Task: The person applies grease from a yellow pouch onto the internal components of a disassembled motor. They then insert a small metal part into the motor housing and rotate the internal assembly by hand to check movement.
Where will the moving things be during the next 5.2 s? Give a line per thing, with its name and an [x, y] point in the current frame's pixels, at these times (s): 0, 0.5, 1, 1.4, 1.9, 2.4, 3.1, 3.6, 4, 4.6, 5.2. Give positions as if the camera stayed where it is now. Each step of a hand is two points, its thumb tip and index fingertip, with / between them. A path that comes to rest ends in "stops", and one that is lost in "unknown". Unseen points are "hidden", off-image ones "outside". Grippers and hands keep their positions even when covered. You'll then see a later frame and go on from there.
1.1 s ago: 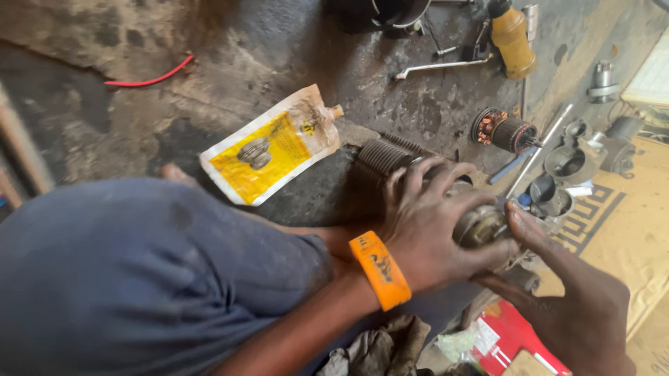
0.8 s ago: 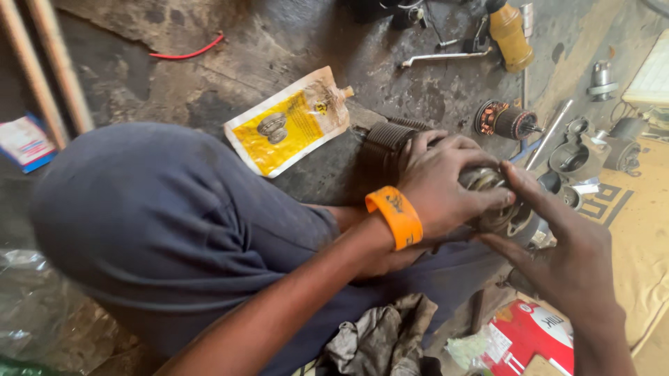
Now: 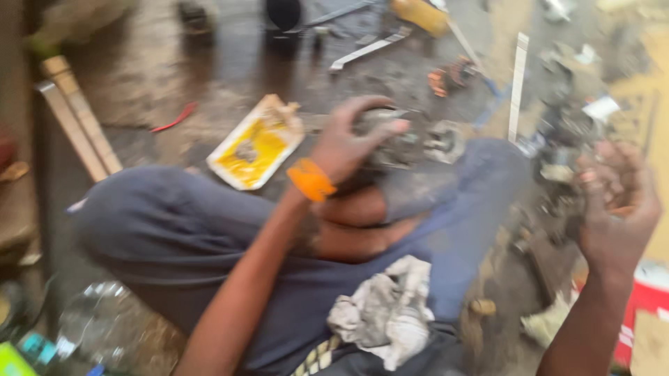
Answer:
starter motor housing with gear assembly: [397, 141] [391, 137] [388, 135] [394, 134] [394, 134] [394, 134] [412, 139] [413, 134] [405, 134] [412, 126] [408, 131]
long steel T-handle wrench: [517, 89] [517, 89] [551, 58] [608, 165] [522, 242] [498, 185] [538, 178] [378, 253] stops
left hand: [400, 129]/[388, 105] [375, 140]/[365, 100] [377, 145]/[364, 101] [375, 164]/[378, 151] [527, 243]/[531, 247] [405, 164]/[397, 84] [394, 128]/[403, 112] [404, 124]/[402, 86] [396, 157]/[407, 93] [401, 160]/[411, 102] [406, 159]/[407, 114]
right hand: [586, 176]/[609, 153] [519, 138]/[519, 126] [525, 95]/[525, 92] [634, 164]/[629, 159] [480, 279]/[467, 263] [516, 219]/[520, 185] [544, 221]/[530, 202] [439, 280]/[430, 263] [416, 172]/[403, 114] [412, 158]/[399, 98] [414, 158]/[400, 102]

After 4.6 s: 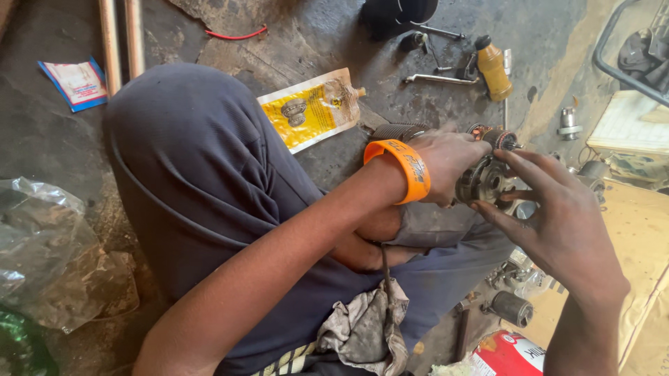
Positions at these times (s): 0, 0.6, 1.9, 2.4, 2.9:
left hand: [446, 202]/[481, 155] [451, 203]/[474, 164] [452, 205]/[471, 164] [451, 205]/[471, 167] [495, 187]/[482, 154]
right hand: [481, 211]/[499, 152] [483, 211]/[498, 155] [494, 216]/[502, 156] [487, 218]/[495, 158] [480, 211]/[492, 153]

